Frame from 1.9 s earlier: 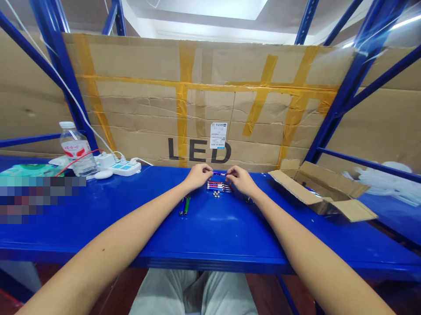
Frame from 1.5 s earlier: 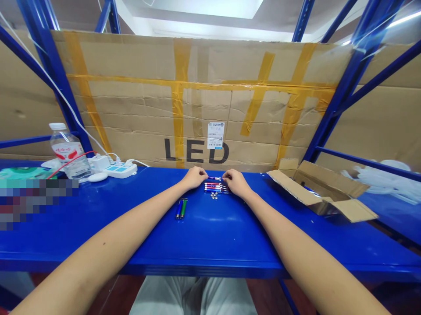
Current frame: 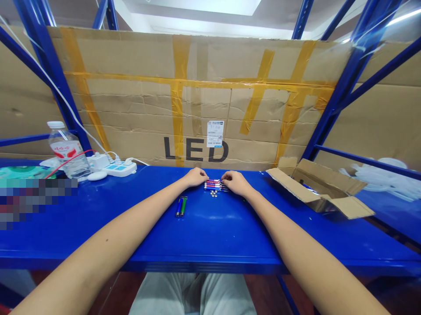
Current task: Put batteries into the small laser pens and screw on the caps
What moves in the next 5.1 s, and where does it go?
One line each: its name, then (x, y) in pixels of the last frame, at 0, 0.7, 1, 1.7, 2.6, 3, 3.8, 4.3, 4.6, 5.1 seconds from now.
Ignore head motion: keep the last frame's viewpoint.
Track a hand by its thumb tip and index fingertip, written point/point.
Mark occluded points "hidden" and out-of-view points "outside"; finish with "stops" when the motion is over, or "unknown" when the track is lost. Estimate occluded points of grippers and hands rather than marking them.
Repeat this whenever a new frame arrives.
green laser pen: (184, 206) (184, 206) (184, 206) (186, 207) (232, 176) (232, 178) (230, 179) (230, 179) (223, 185) (223, 193)
left hand: (209, 178)/(208, 180) (204, 189)/(203, 191) (187, 197)/(188, 197) (185, 195)/(192, 194) (215, 197)/(215, 197) (214, 193)/(213, 195) (210, 195)/(212, 196) (208, 192)/(212, 194) (205, 193)/(208, 196) (202, 198)/(204, 200)
right hand: (224, 181)/(221, 181) (229, 185)/(227, 188) (226, 189)/(226, 193) (189, 209)/(184, 208) (228, 173)/(232, 168) (230, 178)/(232, 174) (228, 180)/(229, 176) (228, 181)/(230, 175) (223, 189)/(220, 182) (225, 199)/(223, 195)

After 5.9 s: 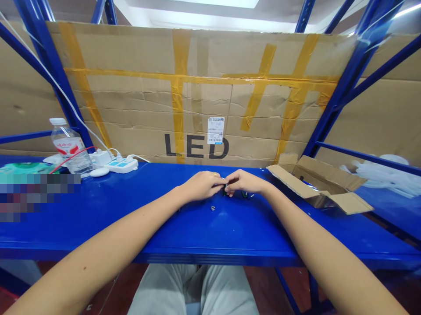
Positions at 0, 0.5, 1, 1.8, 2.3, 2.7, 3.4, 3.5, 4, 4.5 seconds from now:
left hand: (222, 187)/(228, 188) (209, 191)/(212, 194) (206, 195)/(207, 196) (224, 188)/(228, 188) (213, 191)/(211, 191) (210, 192)/(209, 194) (207, 195)/(209, 197) (208, 193)/(210, 195) (224, 186)/(228, 188) (211, 208)/(213, 209)

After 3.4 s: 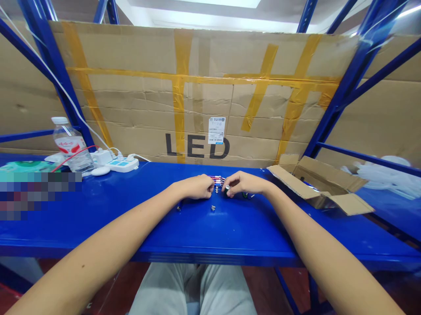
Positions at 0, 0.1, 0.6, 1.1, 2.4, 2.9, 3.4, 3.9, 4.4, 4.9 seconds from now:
green laser pen: (226, 188) (226, 188) (226, 189) (225, 187) (221, 176) (225, 174) (225, 176) (223, 174) stops
silver pen end cap: (213, 207) (213, 207) (213, 207) (215, 207) (217, 174) (218, 172) (218, 173) (218, 172) (218, 174) hidden
left hand: (207, 194)/(209, 197) (209, 193)/(211, 195) (225, 186)/(228, 188) (212, 207)/(213, 209) (218, 176)/(218, 177) stops
right hand: (229, 196)/(224, 193) (229, 195)/(223, 192) (227, 192)/(226, 192) (227, 193)/(224, 192) (221, 175)/(218, 178) (220, 176)/(221, 179) (222, 177)/(221, 174) (222, 173)/(221, 179) (221, 176)/(222, 178) (222, 177)/(221, 180)

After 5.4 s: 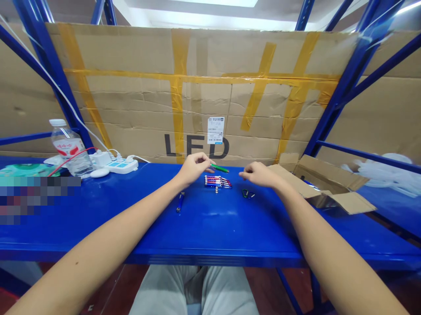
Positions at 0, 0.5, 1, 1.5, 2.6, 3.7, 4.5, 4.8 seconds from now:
green laser pen: (220, 168) (208, 170) (210, 173) (213, 174) (219, 173) (217, 171) (224, 172) (224, 173)
left hand: (211, 163)/(209, 164) (208, 161)/(210, 160) (212, 164)/(214, 163) (220, 169)/(219, 170) (219, 176)/(221, 170) (216, 173)/(218, 170) (190, 145)/(208, 154) (191, 146)/(210, 155)
right hand: (238, 173)/(246, 180) (242, 192)/(242, 189) (239, 193)/(237, 189) (228, 181)/(231, 186) (224, 172)/(227, 176) (223, 173)/(224, 179) (228, 174)/(229, 179) (229, 174)/(230, 180)

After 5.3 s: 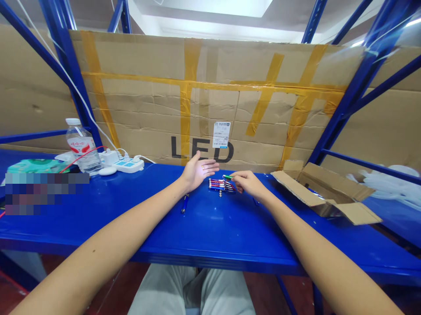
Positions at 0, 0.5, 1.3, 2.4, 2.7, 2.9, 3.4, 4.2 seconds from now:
green laser pen: (228, 178) (229, 177) (227, 178) (233, 173) (234, 172) (234, 172) (232, 174) (223, 181)
left hand: (200, 149)/(217, 160) (199, 150)/(217, 161) (200, 150)/(217, 161) (199, 149)/(217, 161) (199, 150)/(215, 161) (200, 151)/(215, 162) (201, 151)/(215, 162) (225, 184)/(230, 183)
right hand: (233, 179)/(230, 183) (233, 178)/(230, 182) (233, 180)/(229, 184) (235, 175)/(234, 180) (237, 173)/(235, 180) (236, 174)/(234, 180) (235, 176)/(233, 181) (227, 181)/(236, 190)

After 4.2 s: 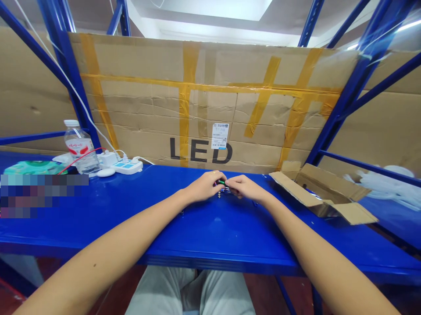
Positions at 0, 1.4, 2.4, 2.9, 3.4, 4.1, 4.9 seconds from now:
blue laser pen: (183, 212) (183, 212) (183, 212) (184, 205) (206, 200) (234, 181) (234, 189)
silver pen end cap: hidden (180, 213) (180, 213) (180, 212) hidden hidden (210, 206)
left hand: (224, 185)/(229, 184) (214, 180)/(213, 179) (208, 176)/(208, 176) (191, 195)/(188, 193) (204, 202)/(204, 201) (214, 194)/(222, 196) (215, 198)/(218, 201)
right hand: (225, 182)/(235, 191) (227, 179)/(223, 181) (235, 181)/(227, 181) (229, 178)/(222, 181) (214, 216)/(213, 214) (232, 189)/(233, 181) (233, 194)/(234, 185)

